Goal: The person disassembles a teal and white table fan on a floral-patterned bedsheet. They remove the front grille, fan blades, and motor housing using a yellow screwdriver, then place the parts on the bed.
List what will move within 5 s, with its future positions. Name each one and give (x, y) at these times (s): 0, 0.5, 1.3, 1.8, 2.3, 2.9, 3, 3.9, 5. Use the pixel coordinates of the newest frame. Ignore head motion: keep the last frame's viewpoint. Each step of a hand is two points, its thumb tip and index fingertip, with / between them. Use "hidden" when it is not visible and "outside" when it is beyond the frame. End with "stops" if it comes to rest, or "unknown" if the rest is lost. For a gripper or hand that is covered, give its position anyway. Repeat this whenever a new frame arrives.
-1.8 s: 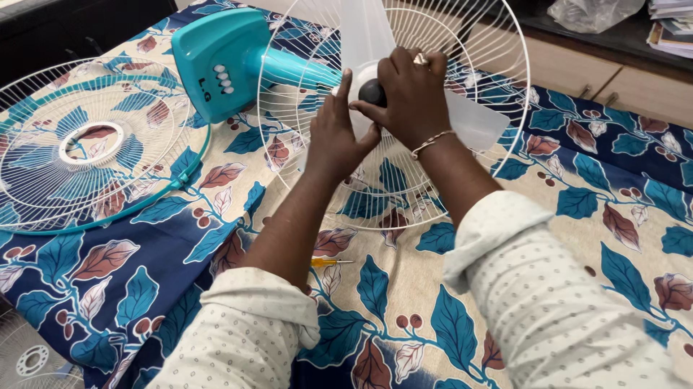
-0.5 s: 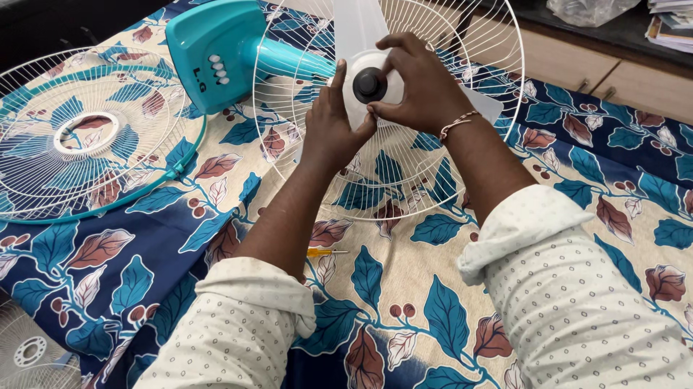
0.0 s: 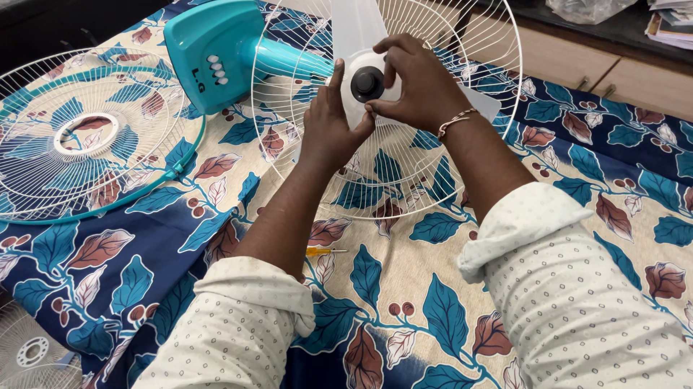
black blade cap knob: (367, 83) (368, 84) (366, 83) (367, 84) (367, 83) (368, 83) (367, 83) (368, 91) (244, 157)
left hand: (371, 117)/(337, 61) (372, 115)/(343, 63) (368, 117)/(346, 65) (369, 117)/(346, 64) (370, 116)/(347, 64) (370, 118)/(348, 65) (371, 117)/(348, 66) (368, 113)/(360, 73) (255, 156)/(231, 141)
right hand: (371, 108)/(383, 73) (372, 106)/(374, 71) (374, 114)/(381, 64) (378, 115)/(384, 62) (379, 115)/(388, 67) (378, 115)/(391, 71) (379, 115)/(391, 70) (379, 115)/(375, 55) (377, 112)/(378, 56)

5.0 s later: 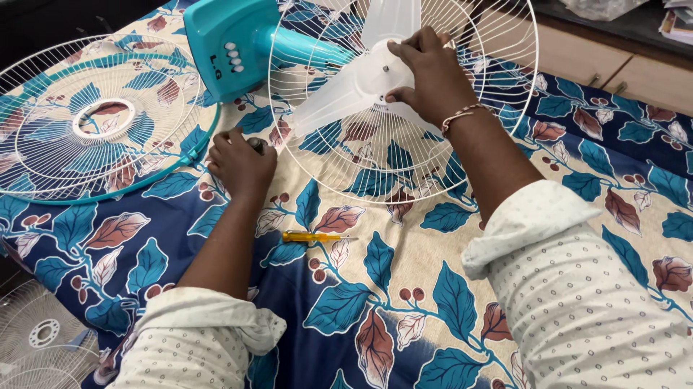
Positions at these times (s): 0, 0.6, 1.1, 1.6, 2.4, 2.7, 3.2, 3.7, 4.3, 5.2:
translucent three-blade fan propeller: (387, 70) (388, 70) (387, 72) (390, 71) (391, 70) (391, 71) (388, 70) (388, 67) (374, 76) (245, 146)
left hand: (265, 146)/(242, 130) (377, 64)/(356, 47) (383, 70)/(366, 58) (386, 74)/(365, 62) (387, 71)/(369, 66) (385, 75)/(363, 62) (379, 73)/(368, 70) (384, 71)/(371, 73) (364, 77)/(353, 76) (246, 140)/(241, 148)
right hand: (388, 104)/(391, 47) (387, 106)/(392, 46) (386, 70)/(418, 43) (378, 61)/(415, 92) (397, 77)/(431, 90) (398, 81)/(433, 84) (399, 82)/(433, 87) (413, 82)/(436, 83) (406, 88)/(429, 77) (379, 166)/(393, 138)

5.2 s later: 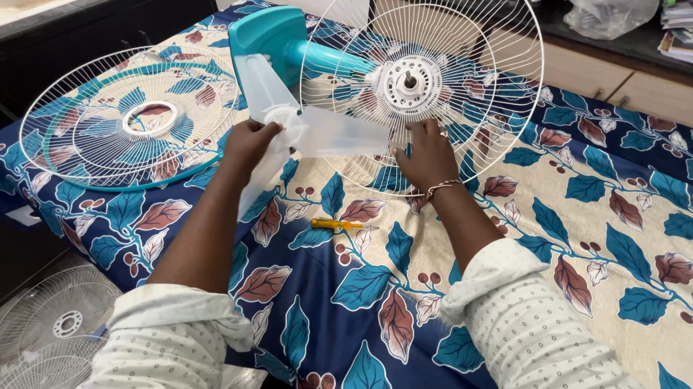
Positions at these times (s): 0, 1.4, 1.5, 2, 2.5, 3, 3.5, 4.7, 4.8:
translucent three-blade fan propeller: (283, 128) (269, 148) stops
left hand: (278, 128)/(272, 136) (379, 110)/(371, 88) (398, 98)/(393, 71) (405, 90)/(416, 57) (411, 91)/(409, 56) (413, 93)/(414, 56) (416, 87)/(414, 59) (408, 94)/(401, 58) (413, 94)/(402, 55)
right hand: (395, 153)/(408, 128) (404, 147)/(411, 126) (410, 126)/(422, 97) (405, 98)/(423, 45) (404, 105)/(419, 47) (396, 107)/(429, 43) (391, 109)/(426, 51) stops

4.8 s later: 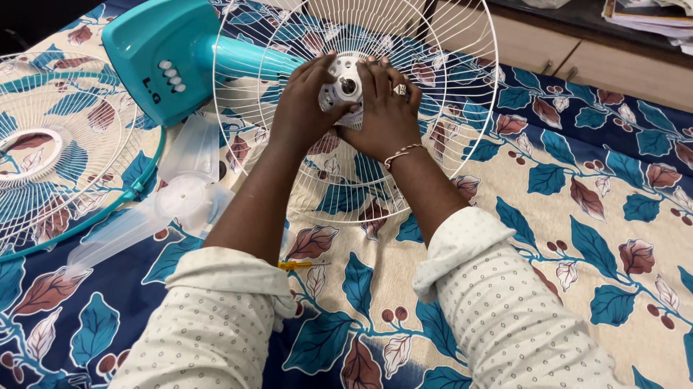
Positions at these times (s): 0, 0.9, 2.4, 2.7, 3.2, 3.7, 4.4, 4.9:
left hand: (353, 109)/(335, 65) (358, 111)/(337, 70) (359, 113)/(331, 96) (358, 118)/(331, 73) (358, 115)/(335, 98) (360, 116)/(336, 88) (363, 117)/(332, 70) (362, 118)/(335, 71)
right hand: (335, 129)/(360, 65) (335, 128)/(365, 72) (339, 132)/(360, 71) (336, 133)/(366, 53) (335, 131)/(368, 64) (339, 132)/(366, 74) (337, 130)/(367, 67) (338, 133)/(365, 75)

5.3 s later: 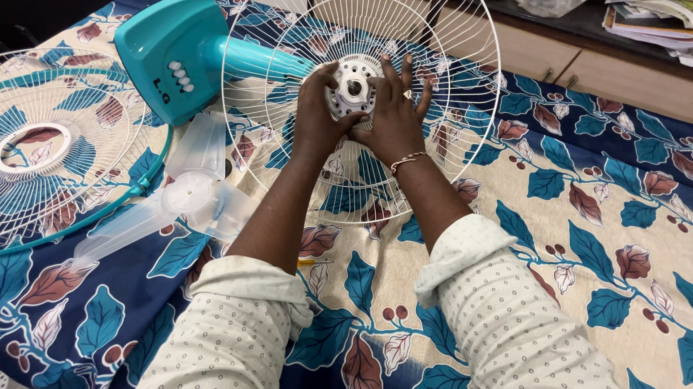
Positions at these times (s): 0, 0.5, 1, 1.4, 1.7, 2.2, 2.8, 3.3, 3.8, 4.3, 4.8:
left hand: (368, 120)/(337, 72) (366, 121)/(339, 78) (365, 121)/(341, 86) (361, 128)/(336, 71) (359, 138)/(338, 74) (353, 147)/(329, 81) (356, 145)/(329, 92) (356, 145)/(335, 86) (358, 144)/(339, 108) (358, 144)/(337, 80) (359, 146)/(335, 79)
right hand: (341, 136)/(373, 72) (342, 137)/(368, 74) (342, 139)/(373, 73) (346, 139)/(367, 71) (358, 127)/(378, 54) (360, 102)/(382, 50) (352, 115)/(374, 44) (359, 107)/(378, 47) (370, 84)/(392, 46) (362, 106)/(383, 51) (363, 98)/(389, 53)

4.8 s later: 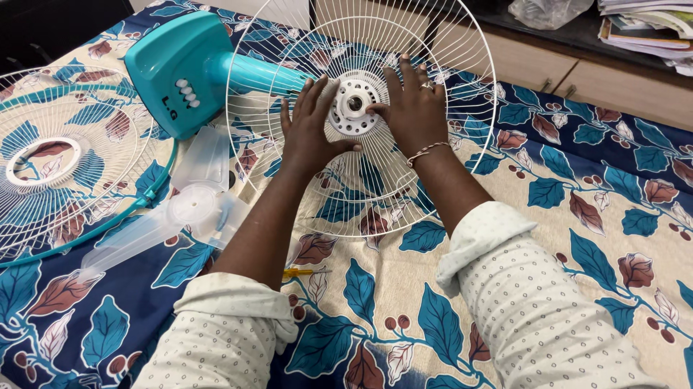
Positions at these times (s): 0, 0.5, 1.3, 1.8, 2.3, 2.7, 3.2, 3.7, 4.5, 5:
white plastic grille lock nut: (355, 104) (355, 105) (354, 109) (349, 110) (348, 108) (350, 113) (355, 110) (354, 110) (356, 114) (353, 122)
left hand: (363, 156)/(338, 92) (363, 156)/(338, 97) (362, 157)/(340, 105) (357, 158)/(334, 98) (355, 156)/(333, 108) (358, 158)/(335, 108) (362, 151)/(339, 104) (366, 151)/(344, 98) (359, 131)/(348, 95) (360, 141)/(343, 104)
right hand: (366, 110)/(391, 66) (381, 94)/(395, 64) (380, 95)/(391, 78) (371, 114)/(385, 78) (364, 121)/(380, 80) (367, 118)/(384, 76) (361, 125)/(371, 79) (362, 125)/(367, 101) (369, 129)/(364, 99) (366, 144)/(363, 104)

